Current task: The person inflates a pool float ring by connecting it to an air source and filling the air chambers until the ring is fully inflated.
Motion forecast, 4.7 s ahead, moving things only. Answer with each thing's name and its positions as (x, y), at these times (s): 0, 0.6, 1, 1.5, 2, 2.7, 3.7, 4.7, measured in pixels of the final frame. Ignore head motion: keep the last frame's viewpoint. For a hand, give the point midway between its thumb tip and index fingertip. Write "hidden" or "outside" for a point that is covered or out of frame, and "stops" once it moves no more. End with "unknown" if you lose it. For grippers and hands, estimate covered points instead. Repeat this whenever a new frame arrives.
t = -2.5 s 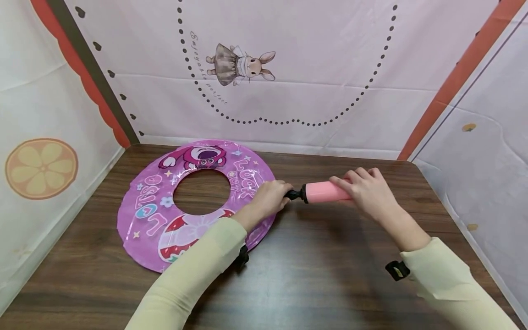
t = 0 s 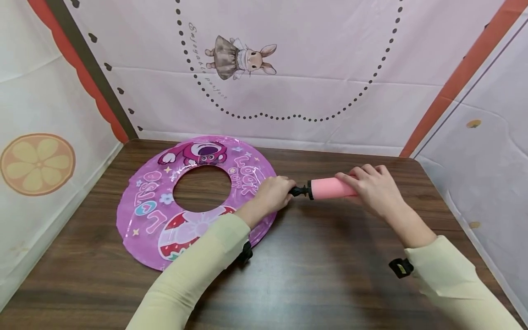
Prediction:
pink hand air pump: (329, 188) (353, 188) (349, 188) (325, 189) (371, 185) (325, 190) (328, 186) (350, 188)
right hand: (340, 188) (374, 188) (368, 189) (336, 188) (390, 186) (335, 190) (340, 186) (367, 187)

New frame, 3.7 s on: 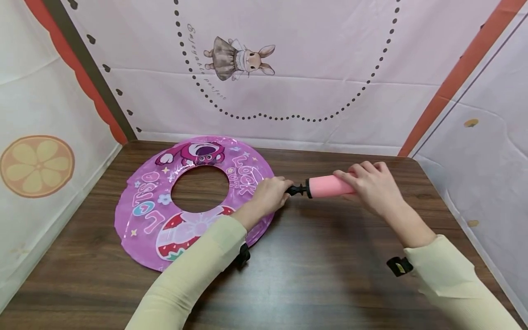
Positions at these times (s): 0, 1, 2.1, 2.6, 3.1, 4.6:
pink hand air pump: (327, 186) (349, 187) (369, 185) (321, 188) (350, 187) (365, 186)
right hand: (338, 186) (366, 187) (385, 186) (332, 187) (370, 187) (378, 188)

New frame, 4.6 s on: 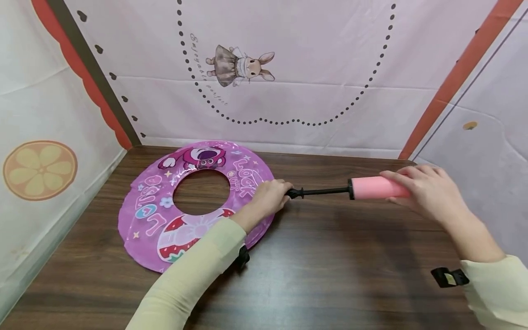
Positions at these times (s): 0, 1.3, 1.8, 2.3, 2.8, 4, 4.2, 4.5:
pink hand air pump: (363, 188) (356, 190) (318, 191) (362, 188) (323, 188) (328, 194) (318, 193) (325, 194)
right hand: (375, 190) (369, 190) (327, 190) (375, 190) (333, 188) (338, 194) (326, 194) (335, 195)

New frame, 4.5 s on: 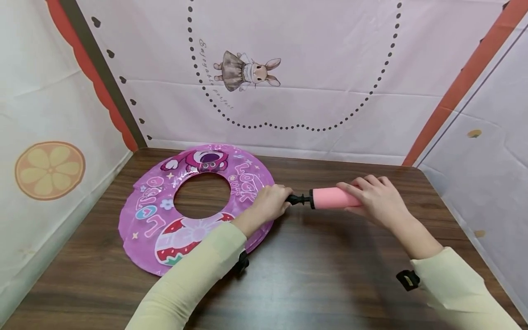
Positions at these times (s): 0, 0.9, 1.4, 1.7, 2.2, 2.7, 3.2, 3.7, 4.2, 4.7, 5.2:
pink hand air pump: (330, 198) (324, 195) (343, 195) (367, 191) (321, 195) (344, 196) (336, 198) (326, 197) (367, 195) (323, 198) (343, 198)
right hand: (341, 199) (334, 194) (357, 195) (380, 192) (329, 195) (357, 195) (346, 198) (336, 197) (380, 197) (331, 197) (355, 198)

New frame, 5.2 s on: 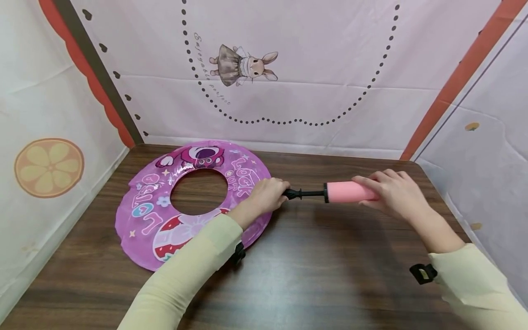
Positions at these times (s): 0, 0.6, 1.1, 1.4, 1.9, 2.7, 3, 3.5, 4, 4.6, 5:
pink hand air pump: (342, 192) (337, 190) (326, 192) (355, 190) (325, 193) (362, 192) (332, 194) (329, 192) (352, 192) (325, 191) (363, 192)
right hand: (354, 193) (350, 189) (335, 192) (367, 192) (334, 193) (375, 195) (342, 194) (341, 192) (364, 193) (336, 191) (379, 193)

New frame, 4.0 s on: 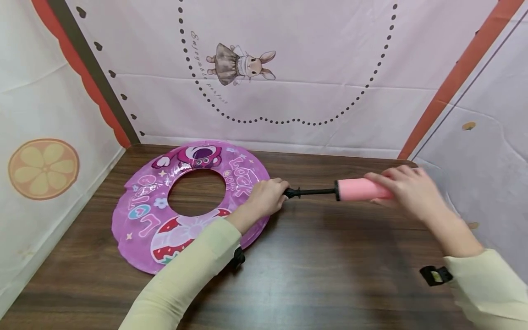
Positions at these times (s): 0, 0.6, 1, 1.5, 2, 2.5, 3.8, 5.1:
pink hand air pump: (351, 190) (325, 189) (363, 190) (324, 193) (338, 192) (349, 192) stops
right hand: (364, 190) (336, 189) (379, 191) (333, 193) (354, 191) (362, 191) (359, 191) (364, 191)

